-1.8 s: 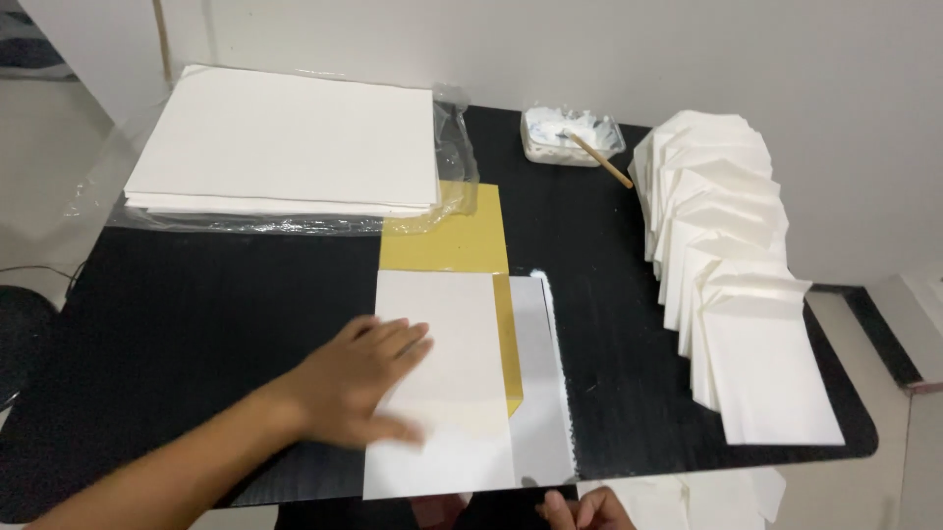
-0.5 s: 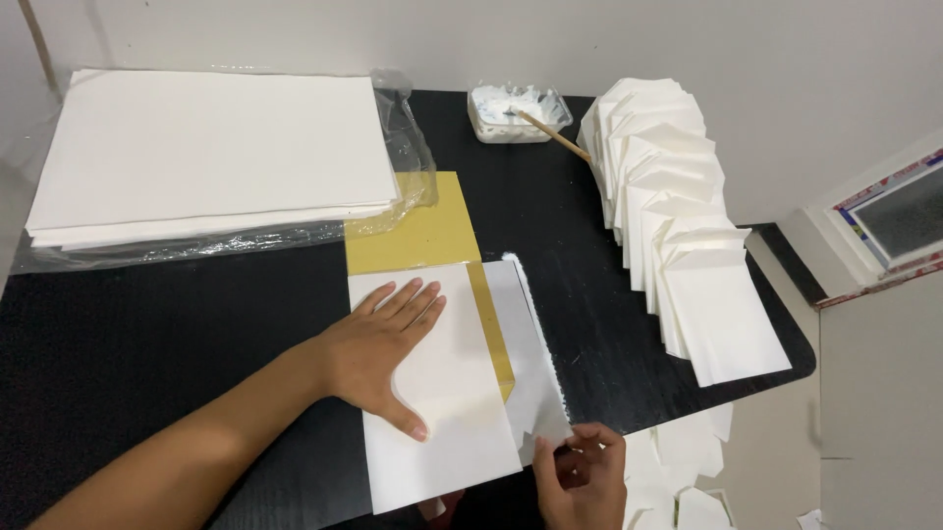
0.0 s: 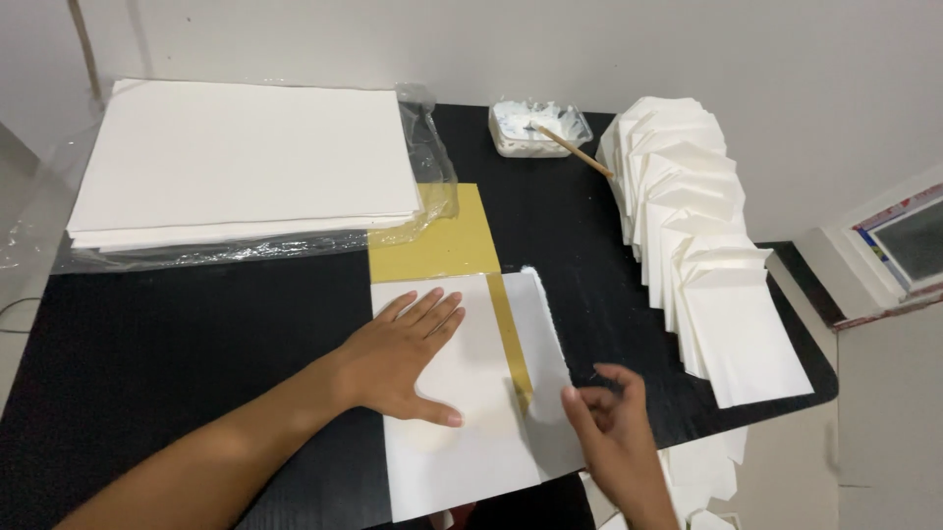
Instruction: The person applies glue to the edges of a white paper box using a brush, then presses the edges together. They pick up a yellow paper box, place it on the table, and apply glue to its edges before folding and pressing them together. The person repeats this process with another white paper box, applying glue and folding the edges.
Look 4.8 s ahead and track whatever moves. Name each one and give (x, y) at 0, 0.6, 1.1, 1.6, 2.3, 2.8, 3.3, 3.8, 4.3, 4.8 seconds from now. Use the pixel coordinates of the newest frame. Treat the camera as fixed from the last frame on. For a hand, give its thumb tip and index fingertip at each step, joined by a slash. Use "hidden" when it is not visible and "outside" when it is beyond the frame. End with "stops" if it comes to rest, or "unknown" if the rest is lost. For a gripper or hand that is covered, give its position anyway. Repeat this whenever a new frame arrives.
left hand: (459, 422)/(462, 311) (463, 412)/(466, 310) (469, 409)/(485, 308) (508, 376)/(493, 310) (518, 394)/(486, 303) (521, 391)/(482, 304) (509, 382)/(482, 297) (501, 360)/(479, 285) (499, 373)/(518, 322) (507, 376)/(520, 325)
right hand: (572, 394)/(596, 373) (523, 351)/(527, 337) (497, 362)/(490, 324) (515, 372)/(503, 341) (545, 489)/(525, 387) (513, 326)/(500, 296) (537, 429)/(523, 364) (556, 477)/(585, 364) (577, 410)/(613, 329) (582, 199)/(596, 196)

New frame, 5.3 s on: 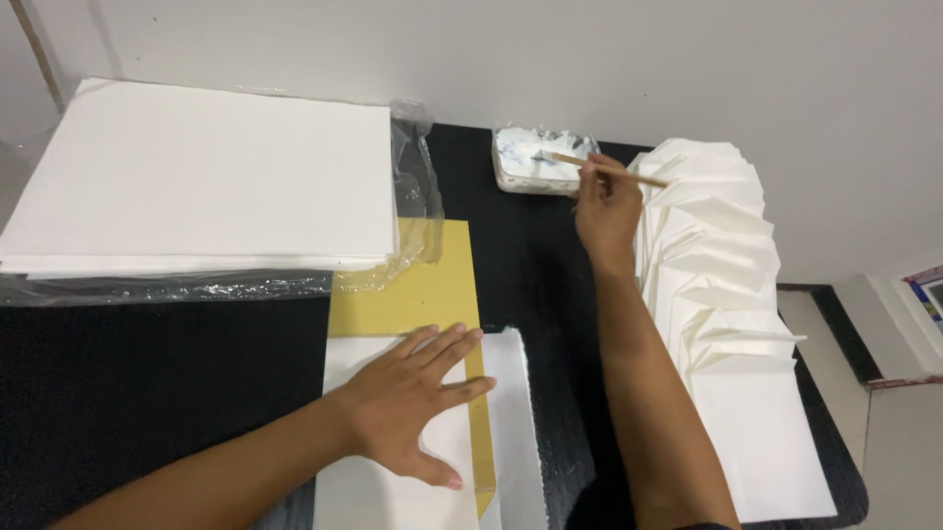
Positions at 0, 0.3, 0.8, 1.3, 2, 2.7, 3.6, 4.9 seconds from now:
folded white paper sheet: (427, 439) (425, 434) (428, 441) (426, 460) (428, 453) (426, 460) stops
wooden-handled glue brush: (604, 169) (626, 149) (692, 154) (660, 261) (631, 264) (651, 266) (608, 272) (622, 278)
left hand: (460, 485)/(494, 383) (457, 486)/(494, 383) (464, 483)/(494, 382) (465, 480)/(493, 384) (476, 480)/(506, 395) (475, 488)/(498, 378) (472, 484)/(495, 378) (473, 487)/(505, 400)
right hand: (587, 165)/(588, 158) (607, 143)/(598, 148) (672, 142)/(658, 147) (658, 249)/(630, 255) (605, 271)/(590, 277) (625, 267)/(628, 278) (572, 279)/(583, 285) (582, 273)/(601, 293)

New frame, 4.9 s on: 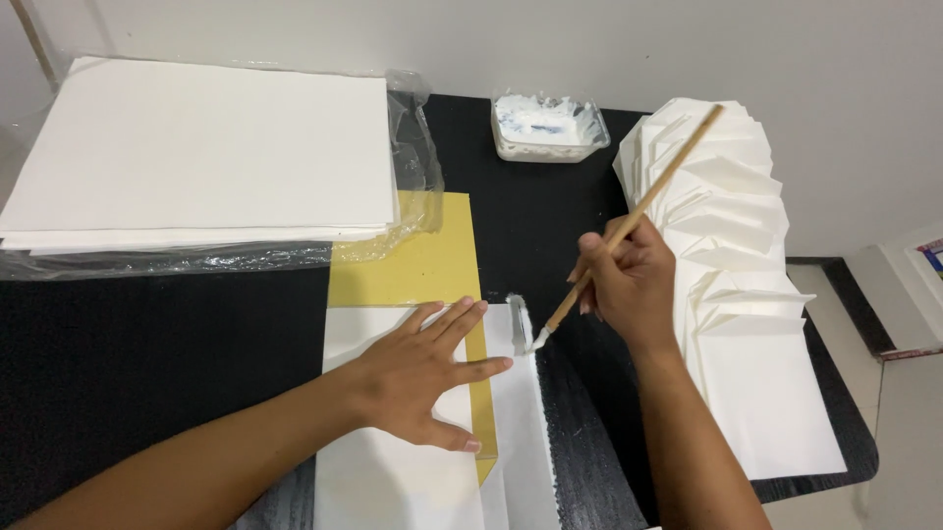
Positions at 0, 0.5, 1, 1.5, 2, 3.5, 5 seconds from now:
folded white paper sheet: (430, 421) (430, 419) (431, 417) (432, 397) (433, 387) (430, 374) (431, 434)
wooden-handled glue brush: (628, 227) (608, 231) (702, 226) (631, 94) (616, 82) (610, 93) (722, 463)
left hand: (481, 447)/(512, 364) (481, 447)/(512, 365) (480, 450)/(511, 358) (481, 453)/(500, 339) (480, 446)/(501, 338) (465, 431)/(499, 343) (477, 452)/(506, 358)
right hand: (587, 230)/(607, 250) (557, 239)/(588, 255) (658, 213)/(661, 221) (607, 85)/(603, 94) (595, 77)/(588, 85) (592, 84)/(584, 92) (632, 428)/(649, 409)

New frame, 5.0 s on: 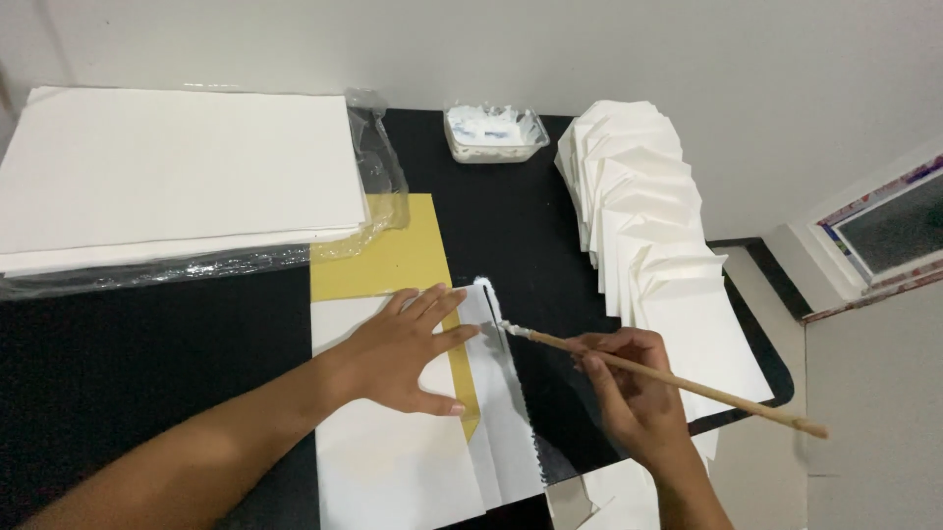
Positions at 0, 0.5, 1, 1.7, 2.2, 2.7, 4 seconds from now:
wooden-handled glue brush: (660, 377) (651, 362) (625, 340) (582, 236) (599, 296) (644, 314) (686, 396)
right hand: (589, 363)/(601, 346) (582, 366)/(597, 357) (564, 345)/(573, 343) (533, 260)/(540, 253) (540, 300)/(544, 297) (569, 318)/(583, 311) (588, 403)/(595, 393)

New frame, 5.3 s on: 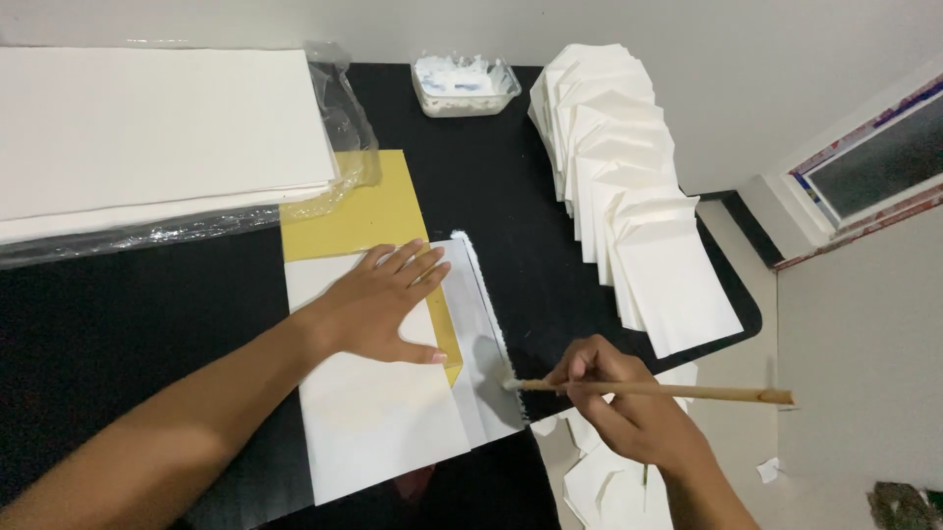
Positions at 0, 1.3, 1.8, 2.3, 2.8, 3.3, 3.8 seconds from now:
folded white paper sheet: (398, 359) (399, 320) (398, 308) (397, 314) (405, 352) (402, 364) (403, 360)
wooden-handled glue brush: (648, 390) (547, 45) (534, 34) (567, 57) (624, 162) (624, 414) (697, 428)
right hand: (570, 378)/(575, 384) (520, 51)/(520, 51) (503, 49)/(504, 51) (531, 50)/(540, 52) (601, 157)/(601, 155) (582, 404)/(578, 396) (605, 424)/(600, 413)

